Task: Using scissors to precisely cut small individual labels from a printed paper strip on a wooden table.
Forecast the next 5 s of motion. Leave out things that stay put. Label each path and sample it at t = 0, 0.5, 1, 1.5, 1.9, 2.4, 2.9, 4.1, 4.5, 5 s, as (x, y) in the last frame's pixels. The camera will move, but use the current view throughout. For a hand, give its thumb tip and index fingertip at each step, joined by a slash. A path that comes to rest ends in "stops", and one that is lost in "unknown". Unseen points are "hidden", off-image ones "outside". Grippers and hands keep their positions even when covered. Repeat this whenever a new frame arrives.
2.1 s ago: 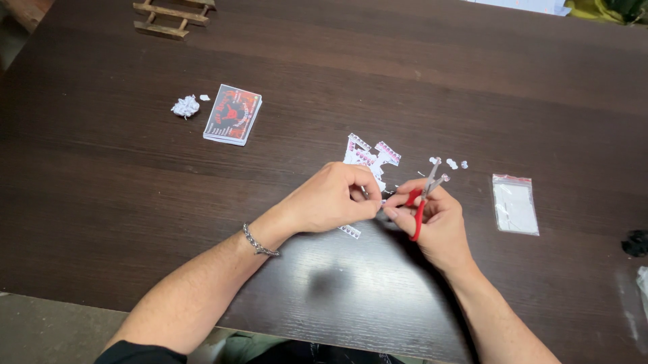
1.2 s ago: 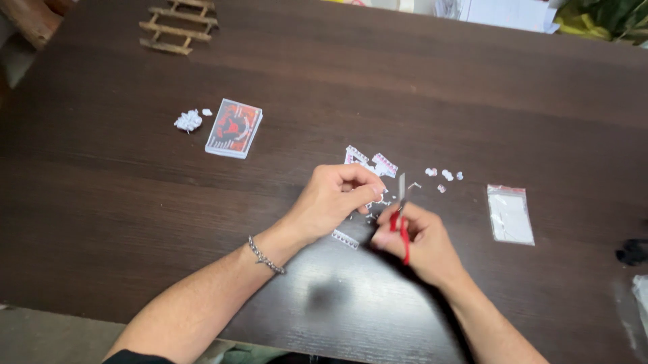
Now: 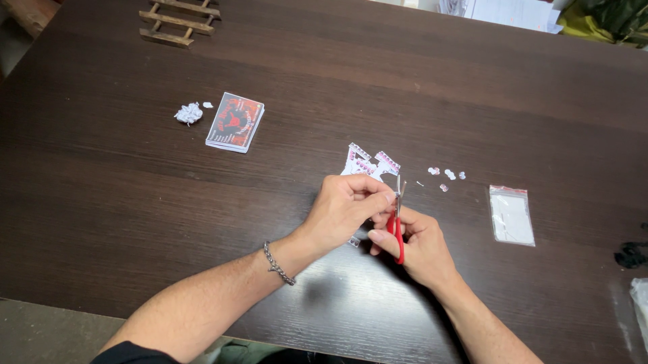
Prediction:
red-handled scissors: (398, 214) (398, 218) (397, 219) (437, 204) (572, 189) (602, 188) (556, 181) (488, 186) stops
tiny pink printed label: (396, 195) (396, 196) (395, 195) (392, 197) (411, 185) (432, 171) stops
short blue printed label strip: hidden hidden hidden hidden hidden hidden hidden (380, 195) (380, 195) (358, 198)
pile of printed paper strips: (366, 165) (366, 165) (366, 165) (366, 165) (366, 165) (366, 165) (383, 181) (371, 160) (363, 147) (364, 151)
left hand: (390, 201)/(396, 198) (390, 195)/(395, 193) (389, 193)/(394, 192) (385, 195)/(391, 193) (393, 222)/(394, 228) (421, 166)/(439, 169) (352, 182)/(390, 162) (338, 186)/(368, 166) (360, 179)/(393, 165) (348, 182)/(380, 170)
right hand: (367, 233)/(371, 230) (369, 236)/(375, 238) (369, 236)/(376, 242) (401, 220)/(406, 228) (531, 182)/(525, 175) (621, 186)/(556, 172) (560, 181)/(511, 169) (474, 180)/(454, 178) stops

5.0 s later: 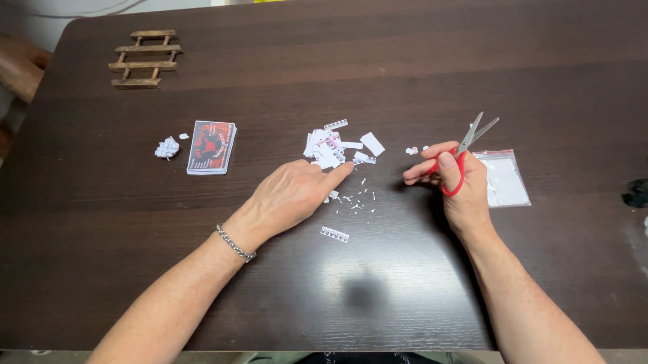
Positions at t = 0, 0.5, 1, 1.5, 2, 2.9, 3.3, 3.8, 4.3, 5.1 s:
red-handled scissors: (460, 153) (451, 154) (450, 154) (421, 168) (386, 191) (392, 193) (359, 227) stops
short blue printed label strip: (333, 194) (325, 195) (327, 197) (332, 186) (352, 206) (359, 200) (352, 185) (354, 191) stops
left hand: (320, 181)/(348, 163) (312, 193)/(325, 164) (317, 194)/(335, 172) (323, 190)/(323, 165) (339, 205)/(345, 182) (346, 203)/(350, 204) (344, 188)/(349, 191) (346, 196)/(347, 199) stops
right hand: (444, 151)/(424, 153) (431, 155)/(416, 158) (429, 155)/(415, 157) (382, 184)/(391, 169) (358, 212)/(366, 190) (360, 212)/(370, 192) (339, 251)/(346, 244) (338, 240)/(350, 241) stops

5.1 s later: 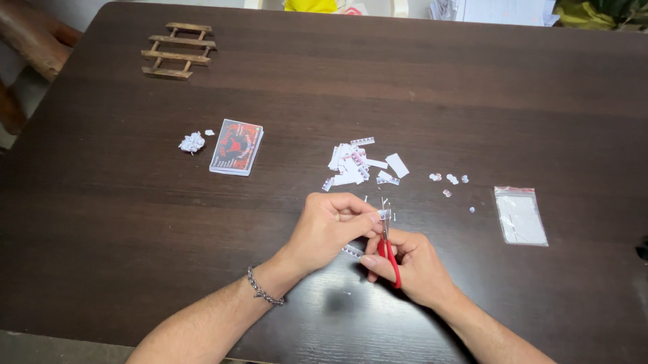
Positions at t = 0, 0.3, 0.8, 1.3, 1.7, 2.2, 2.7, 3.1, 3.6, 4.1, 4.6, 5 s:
short blue printed label strip: (384, 214) (383, 215) (378, 216) (376, 221) (375, 222) (376, 222) (376, 221) (373, 221) (369, 211) (374, 215) (377, 221) (368, 210)
left hand: (378, 219)/(378, 222) (377, 217)/(378, 221) (376, 219)/(374, 227) (374, 222)/(371, 228) (373, 223)/(370, 227) (370, 225)/(371, 228) (371, 224)/(372, 227) (372, 218)/(372, 223) (364, 212)/(366, 207) (370, 215)/(369, 203) (375, 222)/(370, 213) (366, 210)/(361, 202)
right hand: (361, 258)/(375, 266) (360, 258)/(378, 268) (360, 266)/(374, 267) (358, 266)/(373, 271) (357, 267)/(375, 274) (359, 266)/(374, 274) (360, 264)/(378, 275) (360, 263)/(386, 275) (371, 260)/(385, 264) (368, 271)/(372, 263) (405, 270)/(375, 284) (380, 277)/(378, 263)

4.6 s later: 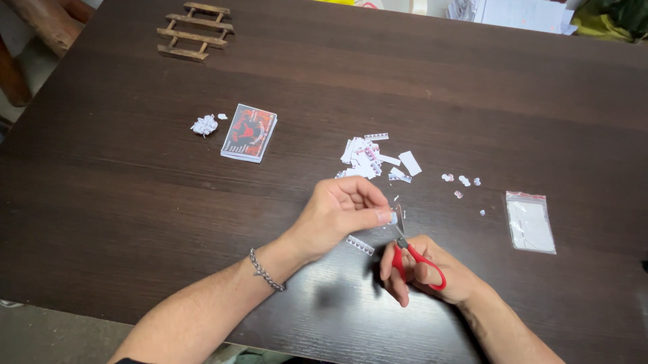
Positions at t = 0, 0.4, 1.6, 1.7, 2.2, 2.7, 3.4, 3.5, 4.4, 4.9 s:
short blue printed label strip: (392, 217) (382, 206) (389, 217) (388, 217) (388, 217) (390, 217) (392, 216) (391, 215) (388, 219) (387, 220)
left hand: (390, 218)/(384, 209) (380, 206)/(375, 197) (383, 216)/(381, 199) (385, 215)/(381, 199) (384, 213)/(378, 193) (385, 216)/(379, 196) (384, 217)/(379, 199) (383, 216)/(379, 199) (384, 215)/(380, 196) (384, 215)/(377, 194)
right hand: (420, 268)/(385, 280) (387, 274)/(386, 260) (375, 264)/(390, 269) (374, 262)/(391, 271) (374, 263)/(405, 275) (374, 261)/(397, 272) (375, 256)/(399, 273) (374, 256)/(396, 273) (378, 268)/(384, 260) (373, 267)/(385, 261)

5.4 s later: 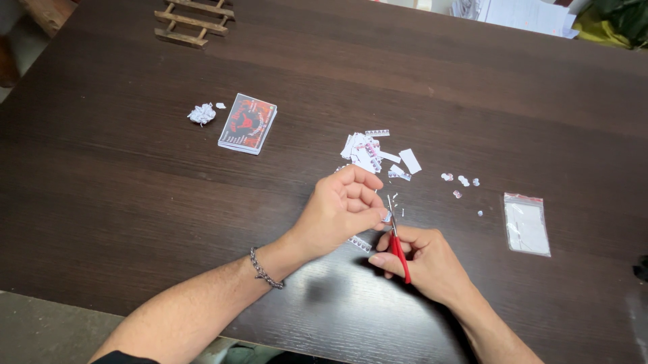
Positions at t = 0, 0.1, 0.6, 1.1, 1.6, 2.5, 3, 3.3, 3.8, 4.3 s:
red-handled scissors: (395, 239) (396, 239) (398, 242) (411, 237) (399, 238) stops
left hand: (380, 216)/(378, 190) (382, 215)/(379, 191) (384, 215)/(379, 189) (383, 215)/(380, 186) (385, 215)/(382, 189) (386, 207)/(391, 196) (383, 214)/(383, 194) (383, 212)/(383, 194) (386, 217)/(383, 192) (382, 210)/(380, 185)
right hand: (370, 258)/(384, 262) (370, 259)/(386, 263) (373, 261)/(398, 273) (391, 265)/(392, 254) (376, 263)/(379, 256) (382, 269)/(382, 253) (375, 263)/(377, 253) (374, 262)/(376, 255) (374, 258)/(380, 259) (374, 261)/(385, 264)

